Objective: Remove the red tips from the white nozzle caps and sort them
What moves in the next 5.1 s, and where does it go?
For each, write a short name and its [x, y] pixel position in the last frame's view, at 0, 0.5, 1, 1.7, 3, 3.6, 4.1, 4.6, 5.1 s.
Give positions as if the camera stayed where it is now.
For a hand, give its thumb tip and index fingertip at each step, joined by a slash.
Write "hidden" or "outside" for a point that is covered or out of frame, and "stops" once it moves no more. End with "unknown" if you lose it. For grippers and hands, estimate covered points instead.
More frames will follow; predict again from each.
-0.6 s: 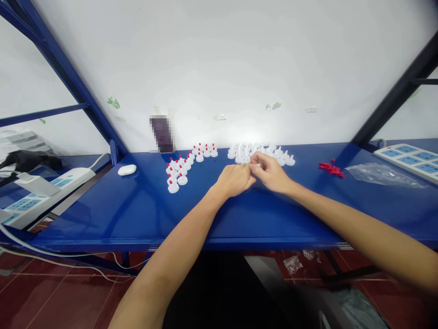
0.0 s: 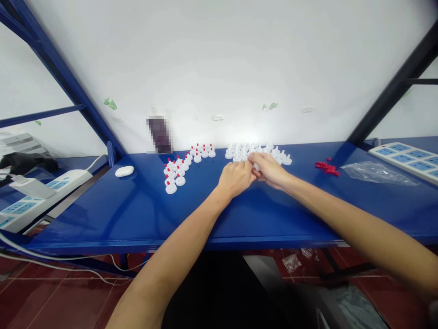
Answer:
white nozzle cap: [255, 168] [257, 157] [256, 162] [254, 165] stops
left hand: [251, 171]/[246, 169] [238, 169]/[240, 171] [225, 167]/[230, 163] [229, 173]/[231, 173] [238, 164]/[234, 165] [241, 163]/[235, 166] [213, 162]/[210, 159] stops
right hand: [246, 158]/[253, 165] [256, 152]/[258, 155] [251, 165]/[249, 163] [256, 166]/[253, 165] [228, 198]/[218, 195] [218, 205]/[217, 204] [195, 196]/[194, 199] stops

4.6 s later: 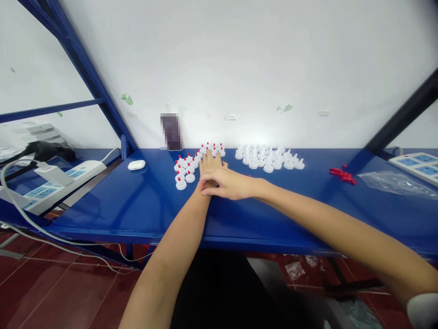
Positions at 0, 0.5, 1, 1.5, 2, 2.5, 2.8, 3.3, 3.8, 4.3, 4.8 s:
white nozzle cap: hidden hidden hidden hidden hidden [263, 151] [256, 157] [256, 160] [257, 159] [250, 160] [256, 163]
left hand: [222, 163]/[219, 158] [222, 163]/[221, 158] [220, 162]/[222, 161] [223, 161]/[227, 160] [250, 163]/[255, 164] [252, 158]/[260, 152] [256, 163]/[250, 167] [251, 160]/[251, 164] [252, 160]/[250, 166] [249, 153]/[243, 165] [251, 162]/[250, 166]
right hand: [203, 193]/[203, 194] [205, 194]/[205, 194] [208, 194]/[208, 195] [222, 186]/[222, 189] [254, 165]/[254, 166] [258, 154]/[259, 160] [254, 161]/[254, 167] [257, 153]/[260, 167] [257, 151]/[253, 161] [253, 163]/[251, 159] [252, 155]/[252, 161]

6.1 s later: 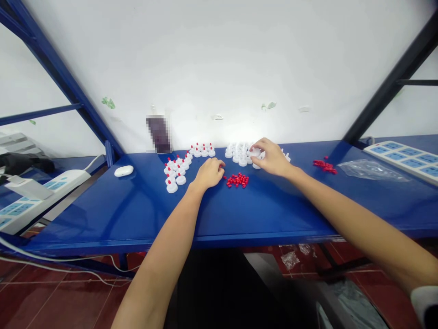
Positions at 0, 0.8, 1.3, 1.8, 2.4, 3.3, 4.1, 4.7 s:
left hand: [220, 169]/[225, 168] [222, 170]/[230, 171] [225, 172]/[232, 174] [224, 169]/[227, 171] [221, 164]/[224, 164] [213, 148]/[209, 143] [214, 148]/[210, 147] [209, 156]/[206, 156]
right hand: [254, 158]/[251, 153] [249, 169]/[244, 160] [251, 168]/[242, 155] [249, 162]/[241, 156] [245, 164]/[238, 162] [242, 162]/[237, 164] [241, 162]/[237, 164] [241, 166]/[237, 168]

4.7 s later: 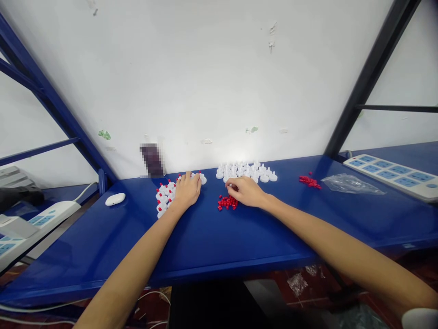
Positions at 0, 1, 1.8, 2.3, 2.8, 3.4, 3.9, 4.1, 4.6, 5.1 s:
white nozzle cap: hidden [227, 189] [228, 188] [226, 190] [224, 193] [226, 195] [223, 195] [225, 196] [227, 205] [230, 206]
left hand: [200, 180]/[198, 179] [221, 193]/[223, 191] [223, 190]/[216, 201] [219, 187]/[215, 200] [218, 195]/[219, 196] [221, 196]/[218, 196] [216, 197]/[217, 196] [217, 198]/[220, 196] [221, 206]/[220, 206] [222, 208]/[224, 210]
right hand: [230, 188]/[227, 191] [222, 195]/[218, 186] [223, 191]/[229, 194] [227, 193]/[223, 187] [224, 197]/[224, 193] [220, 198]/[228, 198] [222, 199]/[222, 196] [224, 200]/[221, 198] [223, 207]/[227, 209] [227, 211]/[233, 208]

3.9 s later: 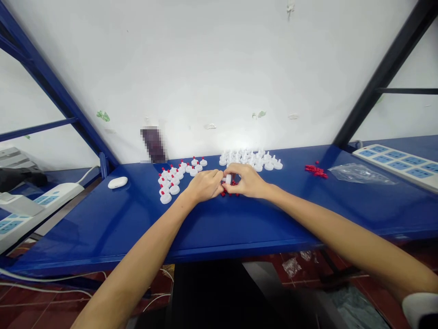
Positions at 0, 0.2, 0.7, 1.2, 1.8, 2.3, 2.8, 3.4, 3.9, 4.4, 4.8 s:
white nozzle cap: [227, 180] [229, 181] [231, 190] [234, 190] [232, 189] [231, 193] [233, 193] [243, 162] [257, 158] [268, 170] [266, 169]
left hand: [219, 182]/[220, 181] [220, 183]/[223, 181] [224, 191]/[223, 191] [225, 193]/[227, 195] [223, 192]/[228, 192] [224, 193]/[224, 194] [228, 193]/[228, 194] [219, 185]/[222, 186] [218, 189]/[225, 181] [207, 174]/[212, 176] [203, 172]/[202, 166]
right hand: [226, 184]/[226, 180] [228, 185]/[225, 182] [226, 192]/[231, 193] [231, 195]/[238, 192] [231, 193]/[235, 190] [230, 197]/[234, 193] [230, 197]/[236, 192] [241, 163]/[239, 157] [257, 159]/[256, 161] [269, 169]/[266, 170] [264, 157]/[265, 157]

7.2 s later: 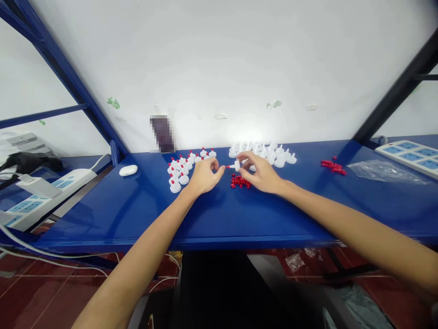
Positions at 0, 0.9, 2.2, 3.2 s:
left hand: [224, 167]/[216, 173] [228, 172]/[227, 174] [230, 169]/[223, 180] [233, 177]/[229, 179]
right hand: [241, 170]/[237, 160] [240, 170]/[232, 164] [237, 179]/[230, 173] [236, 178]/[238, 185]

